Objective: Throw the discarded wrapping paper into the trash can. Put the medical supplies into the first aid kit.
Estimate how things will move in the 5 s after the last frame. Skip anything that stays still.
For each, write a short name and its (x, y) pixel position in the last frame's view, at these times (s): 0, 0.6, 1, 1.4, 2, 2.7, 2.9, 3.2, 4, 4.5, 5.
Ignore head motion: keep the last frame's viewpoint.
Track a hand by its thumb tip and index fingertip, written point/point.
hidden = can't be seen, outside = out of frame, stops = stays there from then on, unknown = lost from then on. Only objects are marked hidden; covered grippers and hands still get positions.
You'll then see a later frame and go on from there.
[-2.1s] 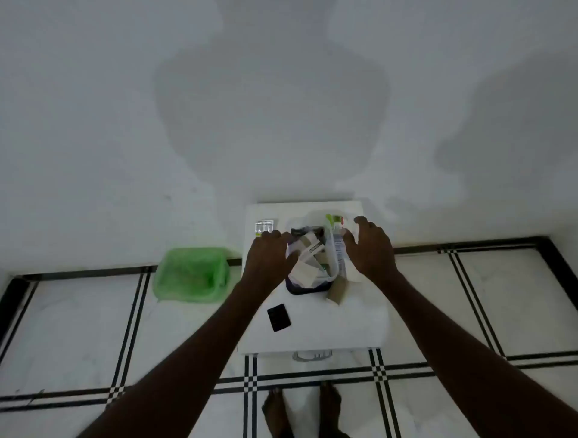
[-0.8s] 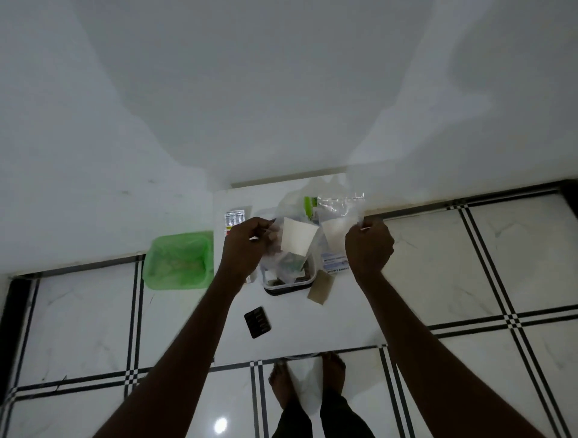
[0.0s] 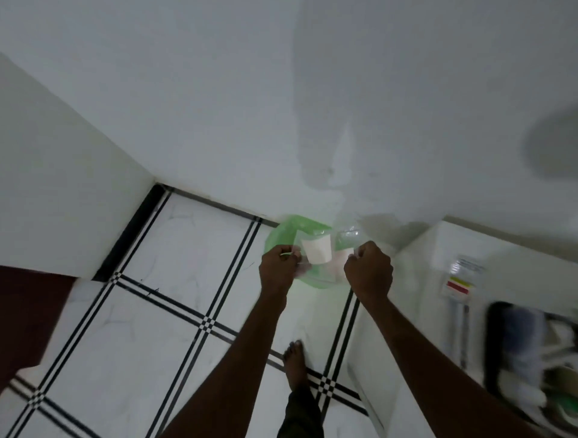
clear wrapper with beige paper: (314, 249) (289, 249) hidden hidden hidden hidden hidden hidden hidden hidden hidden
clear plastic wrapper with pale paper: (343, 254) (309, 265) (312, 263) stops
tan bandage roll: outside outside outside outside outside outside outside outside (561, 386) (573, 387) (575, 392)
dark pill blister pack: outside outside outside outside outside outside outside (495, 430) outside outside outside
left hand: (298, 254)/(299, 252) (296, 258)/(295, 255) (310, 238)/(315, 235) (469, 279)/(479, 275) outside outside/(490, 420) outside/(493, 419) (493, 418)/(494, 401) outside outside (567, 327)/(570, 329)
right hand: (356, 260)/(357, 258) (311, 254)/(310, 257) (333, 230)/(329, 236) (543, 287)/(525, 279) outside outside outside (570, 391)/outside (560, 399)/(570, 374) (561, 422)/(572, 380) (572, 414)/(575, 375)

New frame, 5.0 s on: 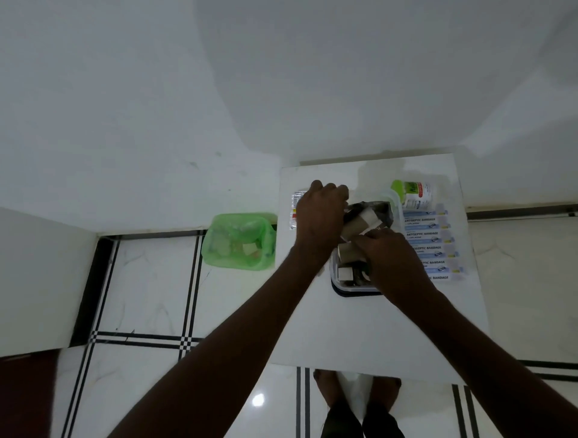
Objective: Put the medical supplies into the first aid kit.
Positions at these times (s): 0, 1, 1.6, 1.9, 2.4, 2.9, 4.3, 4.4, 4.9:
green and white cotton packet: (412, 194) (410, 175) (357, 218) (349, 224) (340, 216) (363, 222) (356, 220) stops
slim white ointment box: (309, 254) (309, 254) (301, 242) (293, 235) (352, 212) (392, 226) (384, 223) stops
silver pill strip with red and yellow stripes: (295, 209) (295, 209) (295, 209) (295, 209) (295, 209) (295, 209) (304, 206) (306, 203) (364, 249)
sheet of antiseptic bandages: (431, 243) (431, 243) (431, 243) (431, 243) (431, 243) (431, 243) (421, 226) (422, 227) (422, 243)
left hand: (337, 209)/(338, 209) (309, 204)/(314, 200) (312, 255)/(294, 239) (304, 245)/(286, 228) (367, 224)/(340, 194) (346, 236)/(350, 218) (312, 218)/(292, 210) (307, 209)/(299, 208) (349, 235)/(352, 232)
right hand: (367, 271)/(360, 242) (410, 193)/(416, 164) (361, 236)/(358, 202) (349, 238)/(349, 204) (373, 188)/(369, 193) (391, 206)/(399, 202) (405, 249)/(445, 225) (406, 250)/(448, 223) (427, 237)/(451, 226)

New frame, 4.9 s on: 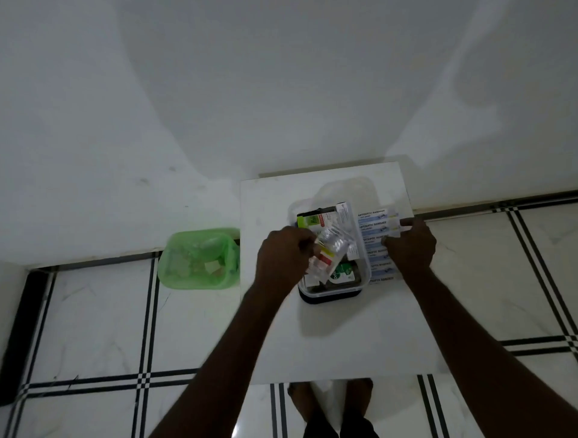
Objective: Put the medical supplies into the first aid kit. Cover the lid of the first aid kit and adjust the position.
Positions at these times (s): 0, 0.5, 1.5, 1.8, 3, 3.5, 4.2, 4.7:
silver pill strip with red and yellow stripes: (328, 254) (330, 271) hidden hidden hidden hidden hidden hidden
sheet of antiseptic bandages: (379, 245) (381, 217) (331, 246) (324, 249) hidden hidden hidden hidden
black first aid lid: (329, 299) (329, 299) (329, 299) (329, 299) (330, 243) (321, 246) (321, 239) (323, 240)
clear plastic first aid box: (331, 249) (331, 249) (331, 249) (328, 248) (301, 260) hidden hidden hidden
left hand: (312, 242)/(315, 239) (309, 233)/(310, 234) (312, 251)/(314, 213) (294, 238)/(288, 228) (296, 229)/(286, 230) (287, 237)/(287, 224) (292, 219)/(283, 218) (292, 206)/(287, 214)
right hand: (384, 239)/(402, 227) (399, 196)/(400, 189) (375, 230)/(374, 230) (366, 259)/(365, 257) (315, 245)/(315, 240) (352, 227)/(360, 239) (343, 218)/(350, 223) (339, 195)/(346, 204)

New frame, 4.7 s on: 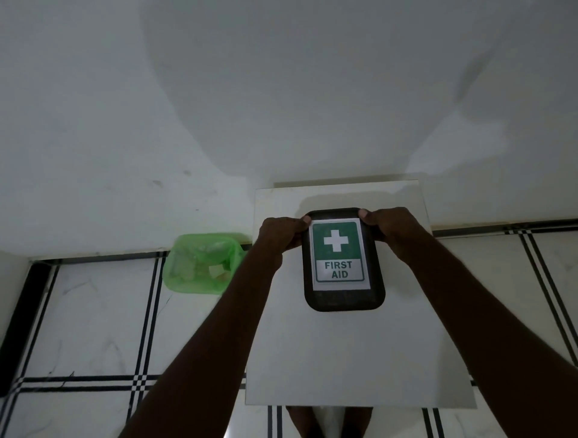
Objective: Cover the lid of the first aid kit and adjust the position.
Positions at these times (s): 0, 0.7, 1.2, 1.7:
left hand: (310, 221)/(302, 228) (317, 298)/(310, 296) (316, 263)/(311, 262) (316, 254)/(310, 246)
right hand: (358, 213)/(364, 222) (372, 292)/(373, 299) (369, 255)/(369, 263) (363, 239)/(358, 250)

